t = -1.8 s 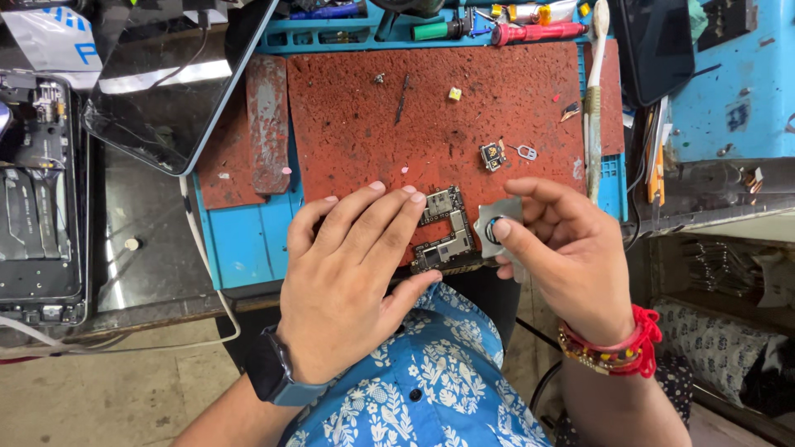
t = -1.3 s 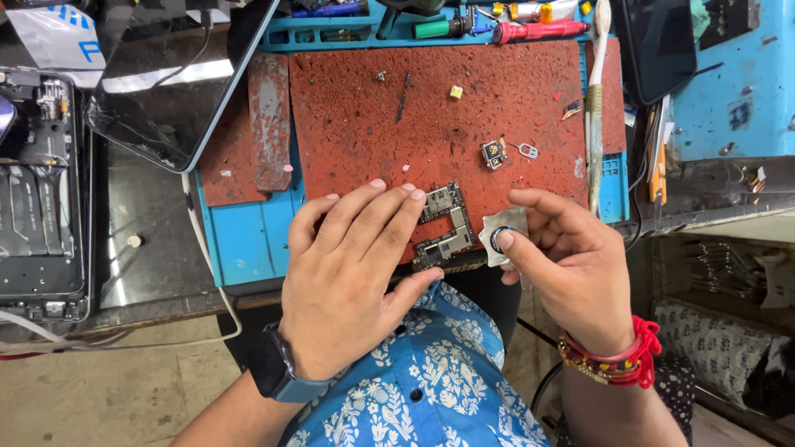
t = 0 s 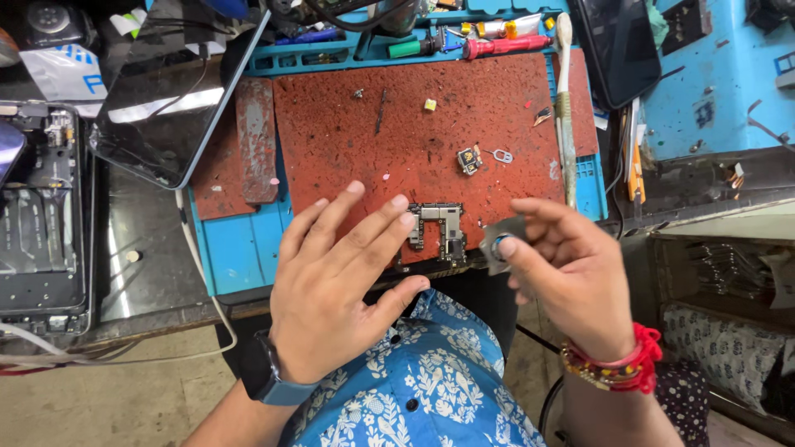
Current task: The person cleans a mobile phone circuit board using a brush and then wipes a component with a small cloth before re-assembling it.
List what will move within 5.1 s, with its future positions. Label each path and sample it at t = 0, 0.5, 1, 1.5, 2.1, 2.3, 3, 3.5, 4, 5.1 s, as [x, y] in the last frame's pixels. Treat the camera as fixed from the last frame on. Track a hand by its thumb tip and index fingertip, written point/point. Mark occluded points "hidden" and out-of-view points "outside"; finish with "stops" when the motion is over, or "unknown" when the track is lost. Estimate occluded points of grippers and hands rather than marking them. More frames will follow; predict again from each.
phone circuit board: [437, 228] [433, 223] [430, 224] [422, 216] [422, 214] [421, 215] [416, 212] [418, 213] [417, 213] [409, 227]
flat metal pry tool with blue center: [503, 245] [490, 244] [507, 237] [541, 195] stops
white toothbrush: [565, 109] [565, 109] [565, 109] [565, 109] [581, 110] [640, 148] [487, 275] [465, 251] [485, 273] [485, 266]
left hand: [420, 280]/[405, 222] [424, 274]/[408, 227] [420, 270]/[404, 227] [434, 276]/[397, 220] [432, 274]/[398, 211] [430, 272]/[398, 212] [428, 269]/[397, 215] [426, 268]/[397, 216] [425, 268]/[396, 217] [385, 256]/[383, 195]
right hand: [508, 247]/[515, 205] [496, 243]/[501, 200] [515, 236]/[520, 195] [580, 163]/[594, 146] [602, 160]/[607, 135] [646, 217]/[633, 183] [509, 323]/[503, 273] [495, 320]/[485, 266] [505, 325]/[491, 267] [516, 311]/[500, 262]

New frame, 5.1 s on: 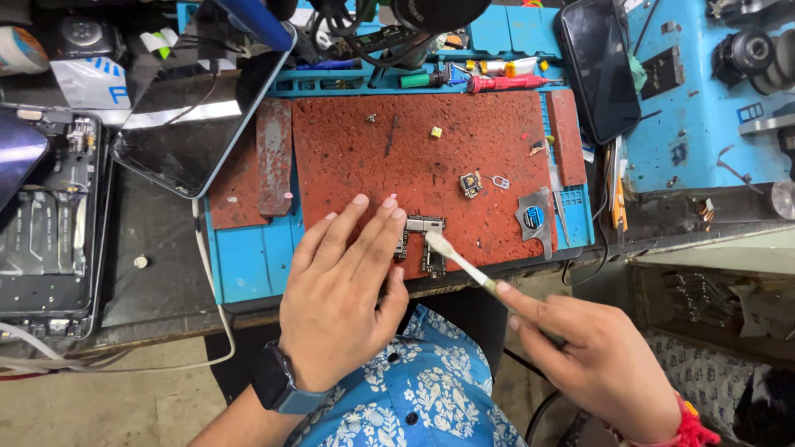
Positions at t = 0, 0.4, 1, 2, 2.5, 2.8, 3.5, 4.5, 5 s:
flat metal pry tool with blue center: [534, 217] [534, 217] [534, 217] [534, 217] [534, 217] [534, 217] [534, 217] [535, 218] [528, 240]
white toothbrush: [484, 282] [481, 275] [484, 272] [518, 293] [487, 308] [481, 308] [564, 163] [555, 161] [555, 161]
left hand: [395, 267]/[398, 209] [424, 273]/[386, 195] [427, 286]/[389, 200] [439, 288]/[385, 198] [409, 281]/[390, 198] [409, 281]/[388, 204] [421, 277]/[402, 231] stops
right hand: [515, 325]/[500, 277] [508, 320]/[493, 270] [514, 315]/[491, 266] [553, 333]/[532, 288] [514, 346]/[499, 303] [515, 352]/[494, 307] [571, 221]/[589, 198] [527, 234]/[542, 217] [529, 256]/[531, 231]

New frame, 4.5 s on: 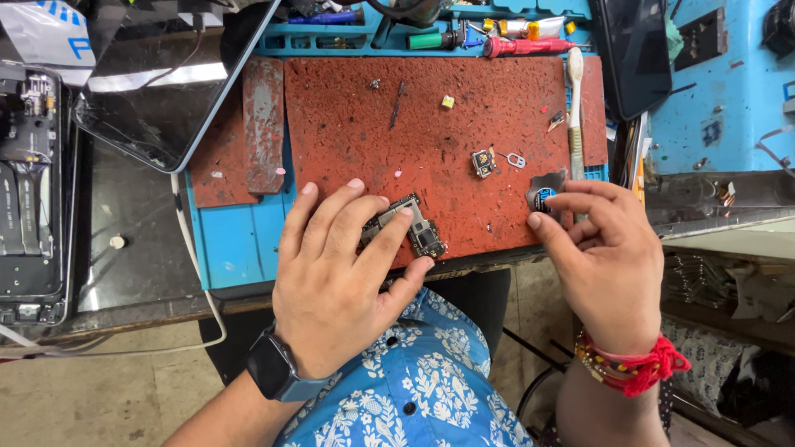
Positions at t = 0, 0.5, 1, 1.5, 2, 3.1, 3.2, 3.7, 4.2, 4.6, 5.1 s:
flat metal pry tool with blue center: [545, 199] [536, 222] [492, 258] [517, 251] [502, 241] [465, 237] [464, 236] [458, 238] [456, 240] [449, 249] [491, 219]
right hand: [538, 217]/[555, 200] [538, 241]/[542, 214] [498, 272]/[491, 227] [521, 260]/[511, 249] [510, 253]/[509, 217] [475, 247]/[475, 219] [473, 243]/[475, 219] [473, 238]/[468, 220] [476, 238]/[470, 222] [471, 246]/[466, 241] [502, 227]/[512, 197]

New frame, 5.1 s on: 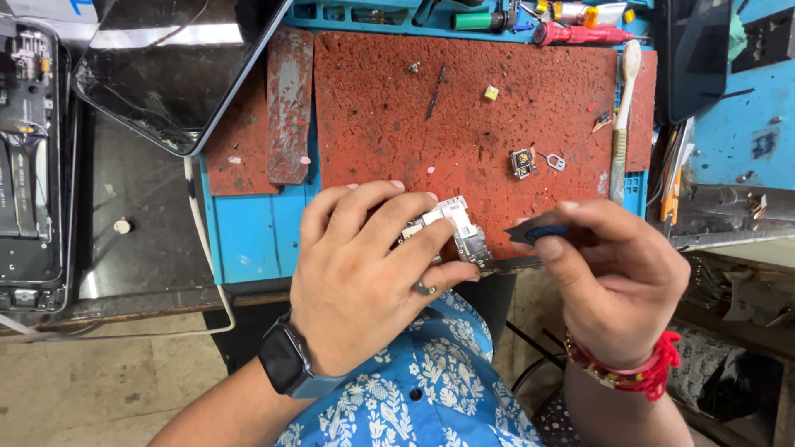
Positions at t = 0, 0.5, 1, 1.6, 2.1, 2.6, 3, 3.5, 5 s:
flat metal pry tool with blue center: [542, 231] [518, 233] [647, 173] [603, 172] [605, 172] [587, 207] [502, 229] [499, 231] [503, 235]
left hand: [465, 272]/[445, 224] [463, 274]/[456, 206] [458, 288]/[454, 219] [455, 276]/[456, 215] [460, 283]/[454, 222] [456, 279]/[452, 221] stops
right hand: [547, 238]/[564, 207] [527, 244]/[534, 215] [645, 174]/[670, 156] [621, 181]/[643, 166] [595, 186]/[635, 148] [588, 216]/[586, 200] [507, 230]/[508, 211] [504, 235]/[506, 215] [508, 237]/[514, 220]

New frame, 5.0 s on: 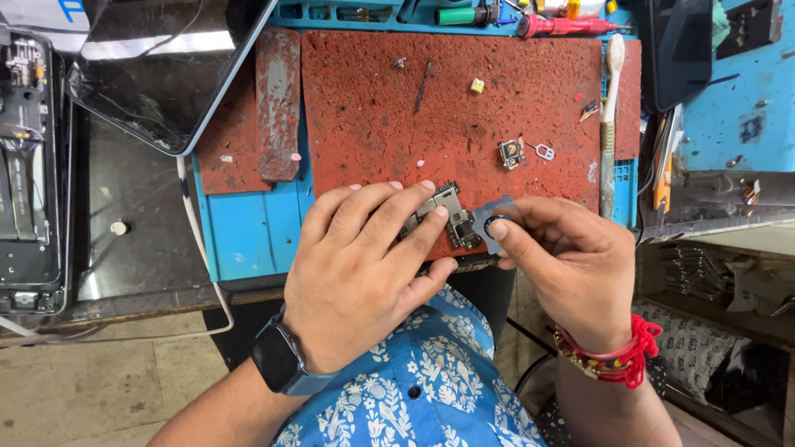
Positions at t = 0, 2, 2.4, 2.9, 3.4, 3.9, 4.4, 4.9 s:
flat metal pry tool with blue center: [496, 225] [499, 228] [497, 227] [498, 224] [518, 256] [490, 260] [512, 212] [493, 213]
right hand: [500, 227]/[506, 209] [503, 228]/[506, 208] [501, 227]/[504, 207] [503, 226]/[504, 206] [526, 250]/[535, 250] [501, 259]/[502, 253] [519, 223]/[515, 208] [504, 225]/[501, 200]

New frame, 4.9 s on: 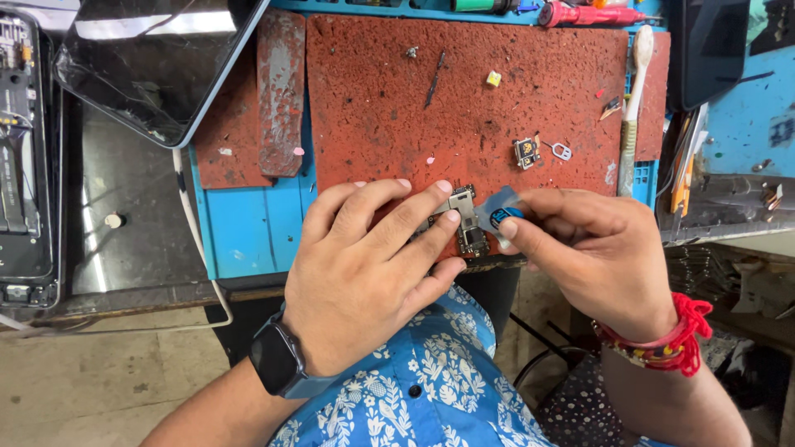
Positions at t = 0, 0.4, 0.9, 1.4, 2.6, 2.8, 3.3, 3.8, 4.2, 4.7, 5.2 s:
flat metal pry tool with blue center: [502, 215] [504, 218] [502, 221] [502, 221] [474, 269] [474, 269] [473, 266] [471, 261] [468, 262] [552, 234] [473, 266]
right hand: [514, 228]/[511, 202] [514, 230]/[512, 206] [511, 232]/[512, 210] [510, 232]/[511, 211] [477, 280]/[480, 271] [477, 279]/[480, 270] [478, 277]/[481, 264] [479, 274]/[478, 257] [479, 274]/[475, 259] [550, 238]/[567, 224] [487, 281]/[483, 270]

